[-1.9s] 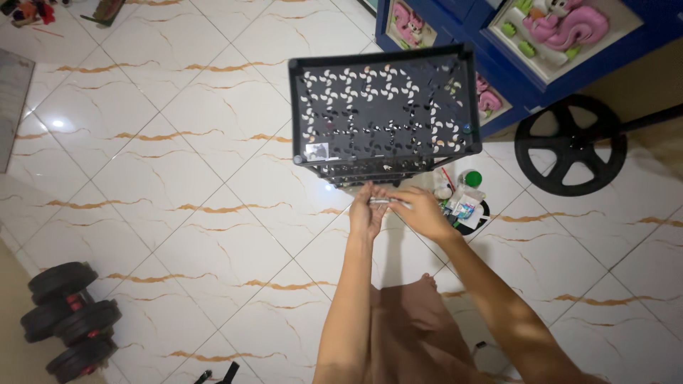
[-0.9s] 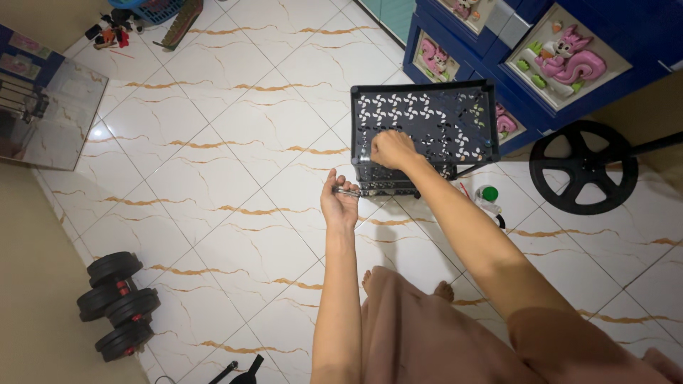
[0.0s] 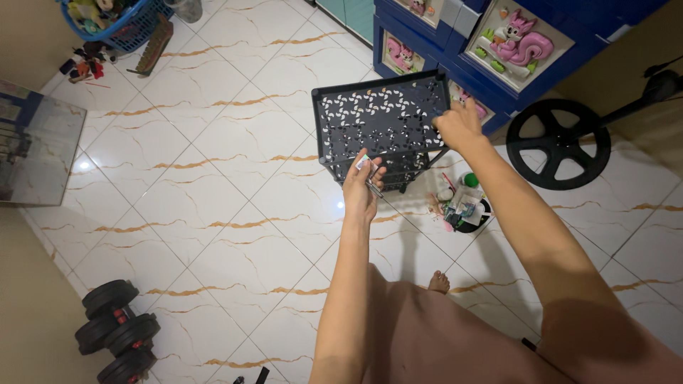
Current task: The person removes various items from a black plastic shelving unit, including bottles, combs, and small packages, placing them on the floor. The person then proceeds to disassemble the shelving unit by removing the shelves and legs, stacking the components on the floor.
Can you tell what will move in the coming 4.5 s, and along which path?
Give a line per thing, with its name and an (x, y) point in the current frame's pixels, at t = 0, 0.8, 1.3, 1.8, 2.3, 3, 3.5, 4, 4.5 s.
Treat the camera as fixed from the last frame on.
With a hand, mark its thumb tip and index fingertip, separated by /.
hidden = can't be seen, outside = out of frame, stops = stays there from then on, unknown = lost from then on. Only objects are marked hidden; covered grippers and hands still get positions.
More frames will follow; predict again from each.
small silver metal tools: (375, 187) (475, 207) (465, 234) hidden hidden hidden hidden hidden hidden
small square packet: (363, 162) (460, 198) (432, 224) stops
grey mesh pouch with purple cord: hidden hidden hidden (359, 207) (359, 207) (355, 207) (367, 208) (380, 208) (415, 210)
left hand: (366, 162)/(365, 150) (453, 188)/(472, 182) (456, 222)/(465, 219) (421, 214)/(428, 210) (407, 212)/(410, 208) (373, 190)/(367, 184) (363, 195)/(362, 187) (374, 226)/(372, 212) (401, 231)/(405, 213)
right hand: (444, 125)/(440, 129) (509, 192)/(493, 183) (466, 239)/(468, 229) (459, 207)/(459, 203) (442, 211)/(441, 211) (455, 200)/(451, 195) (435, 205)/(430, 202) (399, 192)/(400, 185) (438, 177)/(435, 173)

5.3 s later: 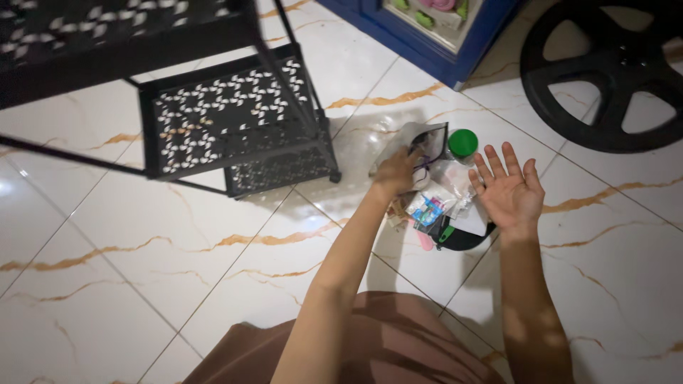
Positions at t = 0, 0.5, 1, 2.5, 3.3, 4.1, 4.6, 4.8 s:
grey mesh pouch with purple cord: (414, 147) (386, 162) stops
left hand: (406, 175)/(419, 155) (321, 151)/(325, 136) outside unknown
right hand: (534, 158)/(506, 147) (446, 69)/(409, 62) unknown

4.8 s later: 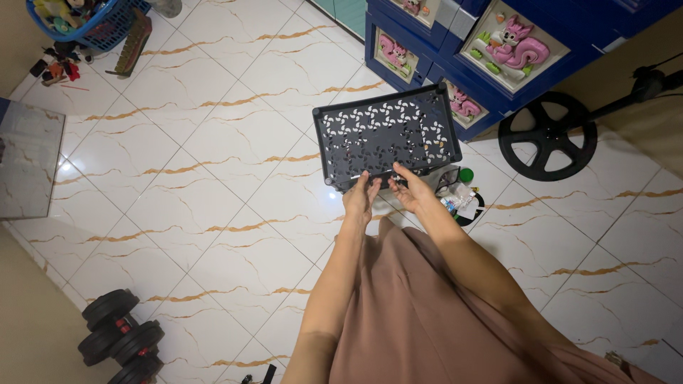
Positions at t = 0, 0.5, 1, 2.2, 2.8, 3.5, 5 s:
black perforated shelf tray: (386, 133) (387, 134) (390, 135) (392, 133) (398, 141) (407, 131) (397, 134)
small black object: hidden hidden hidden (378, 185) (386, 186) (436, 167) (447, 188)
left hand: (366, 174)/(369, 178) (365, 174)/(369, 179) (366, 172)/(370, 179) (365, 173)/(366, 180) (367, 176)/(369, 176) (405, 153)/(427, 144) (454, 154)/(455, 162)
right hand: (396, 166)/(394, 170) (397, 168)/(395, 172) (397, 166)/(396, 173) (373, 173)/(377, 173) (383, 175)/(379, 174) (460, 150)/(441, 147) (464, 159)/(462, 151)

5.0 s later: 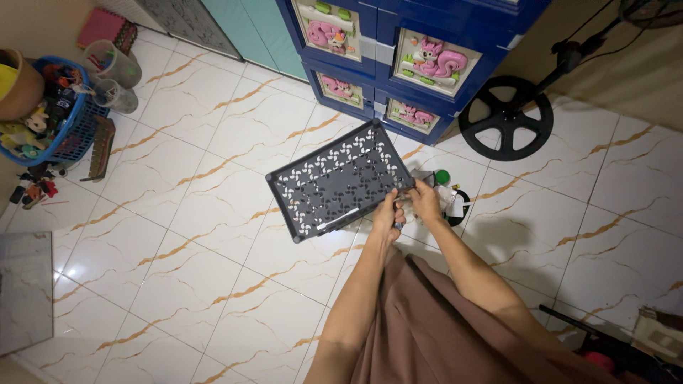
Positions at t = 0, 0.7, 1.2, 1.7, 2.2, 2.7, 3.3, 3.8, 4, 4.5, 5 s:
black perforated shelf tray: (339, 180) (340, 177) (341, 177) (339, 177) (340, 176) (347, 176) (347, 181) (345, 178) (336, 173) (329, 190) (339, 194)
left hand: (395, 189)/(399, 195) (392, 186)/(393, 198) (395, 185)/(393, 196) (392, 189)/(392, 197) (398, 191)/(405, 198) (371, 114)/(372, 115) (371, 119)/(370, 122) (357, 115)/(350, 118) (257, 145)/(267, 147) (257, 192)/(269, 199) (271, 184)/(275, 188)
right hand: (410, 186)/(406, 179) (391, 117)/(386, 122) (383, 115)/(376, 122) (375, 129)/(371, 127) (377, 127)/(373, 120) (384, 126)/(376, 117) (380, 126)/(374, 121) (387, 128)/(377, 121) (387, 84)/(383, 71) (247, 176)/(257, 172) (246, 195)/(264, 190)

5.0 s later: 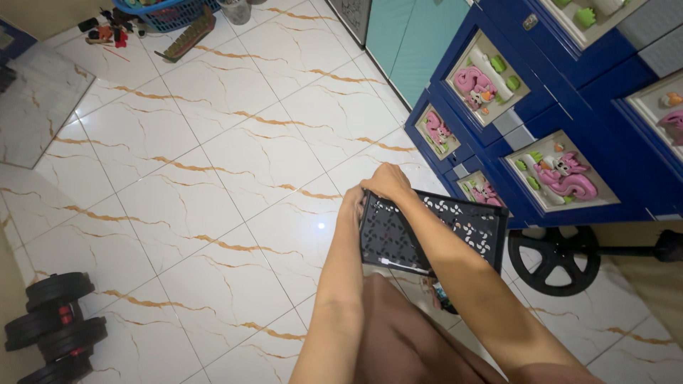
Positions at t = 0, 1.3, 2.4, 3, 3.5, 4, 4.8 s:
black perforated shelf tray: (432, 231) (437, 226) (442, 213) (439, 215) (441, 216) (439, 209) (469, 208)
thin white pen-like stick: (403, 267) (403, 267) (403, 267) (403, 267) (403, 267) (403, 267) (430, 269)
left hand: (367, 182)/(371, 189) (359, 251)/(355, 243) (381, 222)/(374, 220) (380, 218)/(374, 217) (381, 215)/(373, 216) (485, 174)/(476, 174) (524, 172)/(518, 164)
right hand: (365, 185)/(381, 189) (365, 259)/(365, 243) (511, 178)/(501, 184) (498, 179)/(495, 185) (498, 197)/(492, 185) (503, 192)/(497, 180) (508, 182)/(495, 181)

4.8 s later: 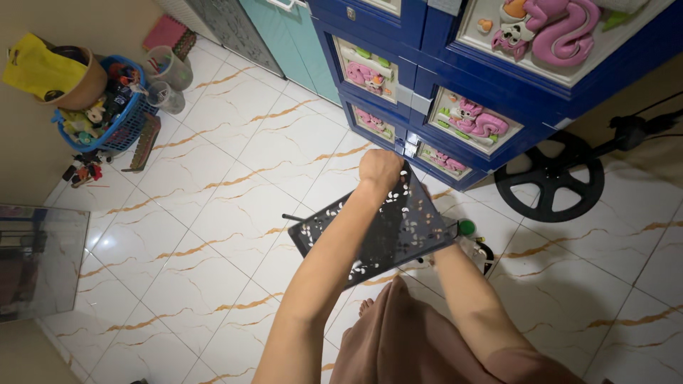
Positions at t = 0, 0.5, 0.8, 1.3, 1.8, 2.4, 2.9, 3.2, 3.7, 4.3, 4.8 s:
black perforated shelf tray: (371, 226) (353, 249) (332, 285) (324, 312) (325, 294) (466, 358) (471, 363) (443, 332) (424, 314) stops
thin white pen-like stick: (371, 281) (388, 290) (403, 306) (401, 314) (400, 266) (557, 313) (498, 340) (462, 314) (439, 298) (476, 290) (473, 288)
small black object: hidden hidden hidden hidden hidden hidden (423, 369) (408, 340) (409, 325) (410, 311) (454, 306)
left hand: (397, 177)/(390, 172) (318, 182)/(313, 174) (287, 222)/(277, 227) (309, 332)/(307, 335) (329, 325)/(332, 317) (417, 372)/(420, 360) (438, 378)/(434, 366) (417, 347)/(410, 338) (411, 331)/(401, 327) (412, 303)/(412, 309) (451, 294)/(459, 291)
right hand: (408, 180)/(399, 182) (440, 241)/(424, 238) (379, 300)/(386, 263) (382, 302)/(389, 268) (394, 303)/(398, 295) (530, 322)/(535, 320) (496, 349)/(500, 346) (462, 320)/(464, 317) (437, 302)/(439, 295) (471, 295)/(474, 288) (470, 301)/(461, 295)

